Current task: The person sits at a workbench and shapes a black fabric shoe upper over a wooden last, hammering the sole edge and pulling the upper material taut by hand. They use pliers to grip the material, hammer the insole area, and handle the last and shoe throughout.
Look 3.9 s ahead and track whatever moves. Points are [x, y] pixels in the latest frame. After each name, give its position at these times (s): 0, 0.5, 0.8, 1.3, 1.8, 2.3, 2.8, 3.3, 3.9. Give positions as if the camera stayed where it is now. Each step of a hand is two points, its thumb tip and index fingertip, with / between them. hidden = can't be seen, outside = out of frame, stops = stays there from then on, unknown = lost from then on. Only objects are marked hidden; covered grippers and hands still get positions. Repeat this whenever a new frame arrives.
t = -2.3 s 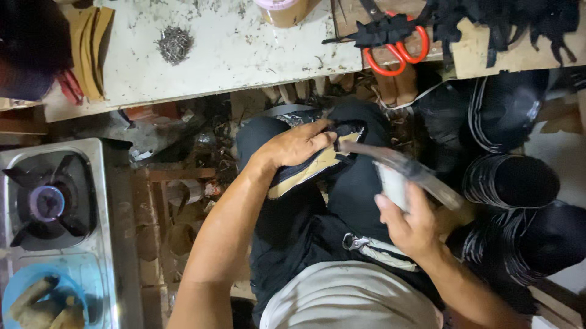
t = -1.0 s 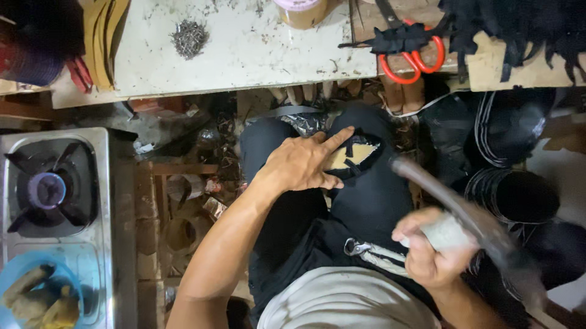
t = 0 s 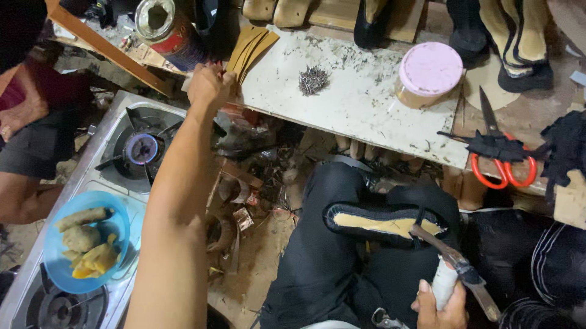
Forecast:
hammer with white-wrapped handle: [448, 274] [448, 278] [464, 279] [490, 225] [467, 208] [451, 310] [461, 267] [447, 265] [403, 276]
black pointed shoe with toe trim on a last: [383, 224] [383, 224] [383, 224] [383, 215] [376, 214] [376, 212] [369, 215] [365, 214] [375, 220]
tan strip: [242, 50] [245, 41] [366, 266] [390, 237] [384, 227] [382, 220] [373, 218] [370, 218] [379, 223]
left hand: [230, 73]/[223, 71] [232, 63]/[234, 70] [317, 255]/[316, 255] [331, 214]/[341, 196] [342, 221]/[343, 196] [343, 209]/[339, 191] [337, 208]/[333, 190] [335, 209]/[332, 192] [337, 212]/[338, 195]
right hand: [424, 285]/[449, 265] [421, 288]/[445, 269] [412, 298]/[439, 274] [446, 246]/[466, 230] [435, 230]/[451, 211] [415, 276]/[419, 265] [442, 276]/[450, 261] [427, 285]/[448, 267] [382, 272]/[396, 249]

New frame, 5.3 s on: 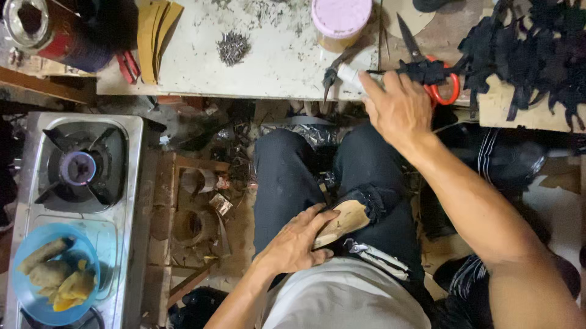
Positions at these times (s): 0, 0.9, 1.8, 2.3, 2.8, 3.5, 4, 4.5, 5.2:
hammer with white-wrapped handle: [353, 78] [367, 87] stops
black pointed shoe with toe trim on a last: [348, 216] [342, 200] [289, 91] outside outside outside stops
wooden shoe last marked 191: hidden hidden outside outside outside outside [226, 133] [40, 129] [207, 172]
left hand: [325, 255]/[334, 213] [324, 243]/[323, 202] [301, 160]/[274, 111] [244, 21]/outside outside outside [240, 160]/[234, 151] [68, 150]/[48, 152] [211, 202]/[203, 199]
right hand: [365, 103]/[362, 77] [366, 181]/[363, 152] [343, 180]/[344, 167] [337, 186]/[338, 173] [338, 193]/[338, 183] [335, 195]/[333, 184] [342, 185]/[342, 173] [341, 185]/[341, 172] [313, 198]/[309, 177]

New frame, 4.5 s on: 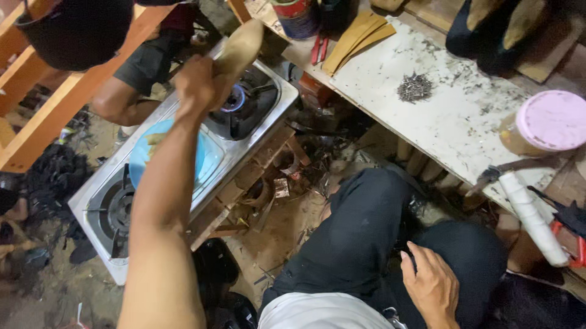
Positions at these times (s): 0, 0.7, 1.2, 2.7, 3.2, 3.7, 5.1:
wooden shoe last marked 191: [234, 55] [333, 171] [418, 241] [431, 244] [419, 241] [409, 232] [414, 236]
left hand: [228, 76]/[214, 69] [306, 190]/[298, 182] [380, 210]/[381, 186] [384, 212]/[379, 194] [365, 205]/[363, 188] [354, 196]/[351, 182] [358, 197]/[358, 183]
right hand: [405, 254]/[412, 243] [377, 247]/[385, 227] [412, 286]/[440, 232] [466, 278]/[469, 271] [415, 296]/[423, 287] outside outside

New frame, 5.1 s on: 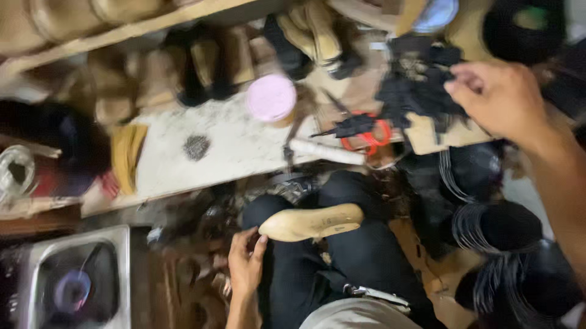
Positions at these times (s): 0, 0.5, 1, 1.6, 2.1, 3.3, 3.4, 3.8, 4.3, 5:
wooden shoe last marked 191: [311, 222] [312, 226] [312, 226] [312, 226] [312, 226] [322, 220] [323, 220] [322, 220] [324, 228] [321, 242]
black fabric shoe upper: hidden outside outside [322, 255] [315, 233] [311, 223] [312, 223] [312, 222] [313, 229] [311, 239]
left hand: [263, 236]/[254, 226] outside outside [294, 279]/[267, 258] [262, 248]/[266, 244] [266, 229]/[263, 231] [267, 229]/[263, 231] [267, 225]/[265, 229] [258, 240]/[258, 241] [257, 254]/[256, 255]

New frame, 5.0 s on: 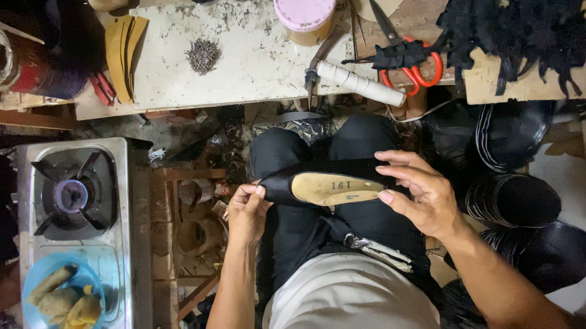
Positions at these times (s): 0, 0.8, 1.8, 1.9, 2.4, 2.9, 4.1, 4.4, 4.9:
wooden shoe last marked 191: [330, 187] [332, 188] [356, 154] [348, 159] [323, 216] [317, 206] [344, 211] [357, 219] [346, 212]
black fabric shoe upper: [316, 183] [316, 186] [343, 169] [346, 171] [324, 204] [324, 200] [341, 203] [355, 212] [348, 198]
pliers with white-wrapped handles: [377, 251] [377, 251] [377, 251] [377, 251] [377, 251] [377, 247] [386, 222] [402, 231] [385, 208]
left hand: [259, 189]/[258, 189] [259, 185]/[261, 188] [306, 202]/[306, 197] [317, 210]/[305, 186] [322, 202]/[320, 178] [310, 177]/[309, 163] [349, 207]/[345, 186] [361, 221]/[360, 197] [356, 215]/[352, 184]
right hand: [385, 197]/[380, 172] [390, 207]/[386, 181] [337, 193]/[336, 180] [345, 197]/[346, 178] [331, 205]/[331, 189] [381, 253]/[387, 228] [393, 230]/[381, 228] [402, 237]/[405, 244] [382, 220]/[400, 234]

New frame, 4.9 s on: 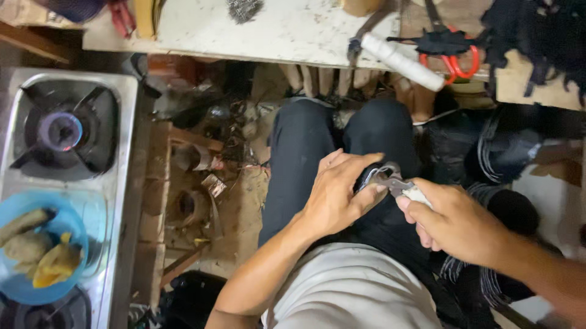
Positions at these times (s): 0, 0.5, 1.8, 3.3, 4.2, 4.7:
wooden shoe last marked 191: [372, 185] [362, 197] [337, 209] [341, 167] [331, 149] [335, 156]
black fabric shoe upper: [370, 175] [363, 181] [339, 195] [338, 171] [322, 152] [325, 158]
pliers with white-wrapped handles: [405, 189] [390, 194] [357, 204] [400, 237] hidden hidden
left hand: [376, 192]/[377, 161] [361, 187]/[373, 161] [325, 183]/[325, 172] [304, 146]/[291, 105] [302, 148]/[316, 135] [306, 155]/[320, 145]
right hand: [398, 202]/[412, 218] [384, 202]/[395, 212] [357, 213]/[368, 216] [404, 204]/[388, 193] [365, 189]/[371, 161] [366, 197]/[378, 179]

